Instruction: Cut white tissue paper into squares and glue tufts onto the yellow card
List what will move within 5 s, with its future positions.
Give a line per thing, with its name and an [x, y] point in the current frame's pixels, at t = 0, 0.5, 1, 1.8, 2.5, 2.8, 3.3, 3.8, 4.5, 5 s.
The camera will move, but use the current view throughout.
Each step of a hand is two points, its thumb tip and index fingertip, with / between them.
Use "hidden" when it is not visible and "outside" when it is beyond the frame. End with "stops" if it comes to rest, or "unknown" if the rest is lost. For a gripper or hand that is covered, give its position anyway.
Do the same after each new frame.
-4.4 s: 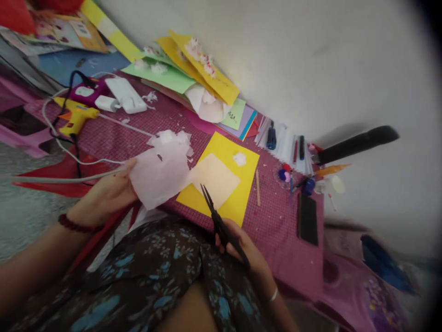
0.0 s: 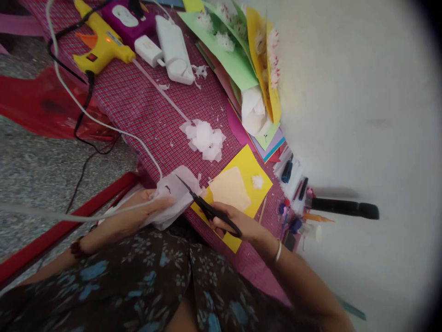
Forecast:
black-handled scissors: [207, 208] [205, 210] [203, 205] [209, 192] [240, 202] [237, 200] [236, 198] [234, 198] [232, 196] [229, 196]
white tissue paper: [173, 196] [173, 197] [174, 199] [171, 206] [207, 151] [208, 155] [207, 149] [208, 155] [213, 156] [213, 166]
right hand: [211, 222]/[209, 220] [209, 223]/[207, 222] [203, 219]/[200, 213] [209, 200]/[205, 199] [250, 230]/[225, 193] [239, 222]/[220, 191] [235, 219]/[221, 190] [233, 217]/[220, 191] [233, 216]/[219, 192] [225, 212]/[218, 193]

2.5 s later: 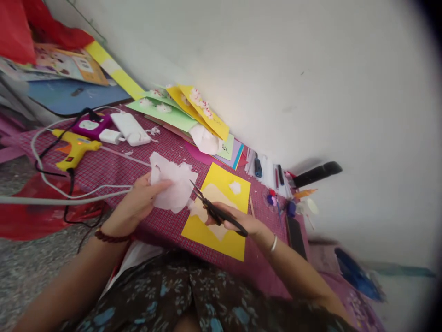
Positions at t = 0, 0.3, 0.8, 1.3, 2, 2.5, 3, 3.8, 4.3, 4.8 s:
black-handled scissors: [213, 210] [212, 210] [210, 209] [211, 210] [210, 210] [208, 211] [208, 214] [202, 212] [200, 211] [206, 201]
white tissue paper: [171, 184] [173, 187] [172, 183] [175, 187] [180, 186] [183, 193] [183, 199] [180, 208] [175, 198] [168, 186]
left hand: [177, 182]/[173, 174] [178, 189]/[173, 180] [176, 183]/[172, 174] [180, 185]/[175, 177] [186, 187]/[180, 178] [190, 190]/[184, 185] [190, 191]/[186, 191] [191, 203]/[188, 201] unknown
right hand: [224, 228]/[203, 209] [215, 226]/[200, 210] [211, 225]/[200, 209] [210, 225]/[200, 210] [211, 224]/[201, 212] [207, 225]/[201, 213] [209, 230]/[201, 216] [206, 225]/[197, 218] [203, 224]/[195, 216] [211, 216]/[201, 211]

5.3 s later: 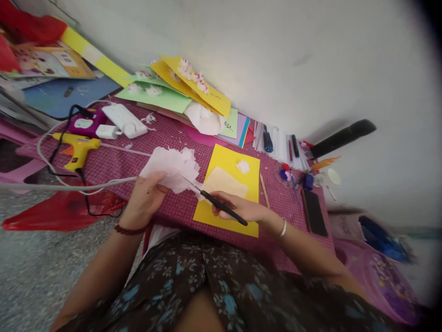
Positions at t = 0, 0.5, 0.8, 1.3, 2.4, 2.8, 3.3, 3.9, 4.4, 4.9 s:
black-handled scissors: [214, 201] [210, 198] [210, 199] [210, 199] [210, 202] [210, 199] [211, 199] [208, 197] [210, 182] [209, 198]
white tissue paper: [169, 171] [171, 173] [171, 176] [178, 180] [181, 188] [183, 188] [184, 183] [187, 188] [178, 172] [165, 171]
left hand: [169, 170]/[164, 153] [173, 172]/[168, 157] [173, 173]/[165, 158] [188, 182]/[183, 170] [183, 184]/[181, 179] [185, 185]/[184, 180] [185, 182]/[184, 178] [190, 185]/[188, 184] [183, 178]/[181, 173] [162, 166]/[157, 166]
right hand: [217, 218]/[204, 202] [210, 215]/[203, 201] [212, 214]/[204, 202] [213, 213]/[203, 202] [209, 221]/[203, 200] [210, 219]/[204, 195] [210, 215]/[206, 200] [207, 214]/[203, 197] [214, 200]/[204, 188] [218, 214]/[204, 204]

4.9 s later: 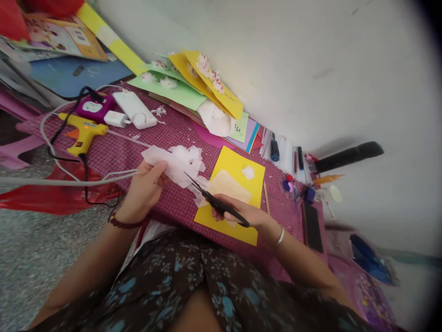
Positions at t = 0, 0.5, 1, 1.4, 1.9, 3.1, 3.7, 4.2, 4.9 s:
black-handled scissors: [215, 201] [214, 201] [213, 199] [214, 201] [214, 200] [217, 191] [183, 199] [178, 189] [179, 189]
white tissue paper: [173, 168] [178, 171] [178, 170] [183, 174] [188, 178] [192, 180] [156, 156] [155, 156] [155, 146]
left hand: [171, 162]/[165, 162] [179, 167]/[173, 161] [180, 168]/[173, 157] [191, 181]/[186, 167] [200, 188]/[197, 172] [190, 178]/[189, 178] [138, 151]/[138, 153] [144, 156]/[147, 155] [152, 147]/[150, 146]
right hand: [224, 220]/[208, 206] [218, 218]/[204, 204] [214, 215]/[208, 203] [215, 218]/[207, 201] [212, 216]/[208, 203] [218, 208]/[210, 196] [189, 209]/[182, 211] [171, 197]/[167, 193] [185, 196]/[177, 202]

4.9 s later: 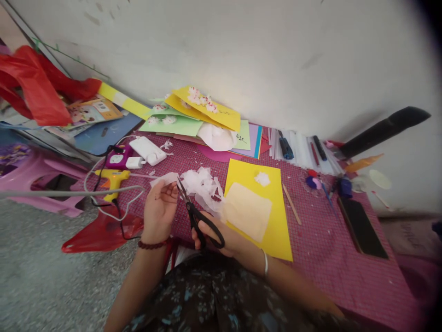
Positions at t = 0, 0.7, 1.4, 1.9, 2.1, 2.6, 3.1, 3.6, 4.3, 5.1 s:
black-handled scissors: [195, 216] [194, 210] [196, 211] [202, 205] [232, 206] [247, 212] [235, 213] [210, 206] [208, 194] [211, 197]
white tissue paper: [168, 179] [171, 183] [173, 184] [169, 172] [173, 169] [216, 201] [200, 185] [181, 189] [175, 183] [182, 187]
left hand: [166, 180]/[164, 181] [167, 186]/[164, 189] [180, 184]/[173, 188] [175, 173]/[168, 178] [174, 171]/[173, 164] [207, 204]/[213, 202] [199, 180]/[192, 179] [188, 181]/[181, 186] [179, 180]/[174, 183] [189, 179]/[185, 184]
right hand: [200, 224]/[196, 228] [192, 215]/[191, 217] [195, 217]/[193, 220] [213, 209]/[197, 216] [244, 211]/[220, 212] [263, 217]/[235, 218] [245, 226]/[228, 224] [211, 218]/[205, 214] [209, 202]/[208, 204] [206, 208]/[208, 203]

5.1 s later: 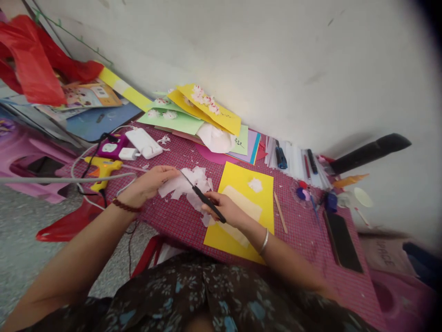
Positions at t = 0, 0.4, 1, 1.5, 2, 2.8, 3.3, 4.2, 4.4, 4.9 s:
black-handled scissors: [203, 197] [209, 197] [204, 196] [205, 200] [201, 198] [246, 213] [246, 214] [212, 196] [208, 196] [210, 191]
white tissue paper: [174, 184] [175, 174] [182, 174] [175, 169] [182, 175] [208, 198] [208, 186] [184, 169] [186, 167] [186, 176]
left hand: [183, 177]/[178, 181] [176, 178]/[170, 178] [184, 179]/[178, 180] [177, 174]/[170, 173] [183, 178]/[175, 179] [205, 192]/[208, 191] [213, 180]/[207, 175] [183, 170]/[178, 152] [187, 168]/[180, 152] [187, 178]/[183, 174]
right hand: [197, 208]/[199, 203] [210, 206]/[206, 206] [200, 205]/[202, 205] [207, 211]/[206, 210] [197, 207]/[200, 206] [261, 217]/[232, 215] [261, 230]/[236, 218] [215, 206]/[207, 204] [208, 207]/[202, 201] [205, 197]/[205, 196]

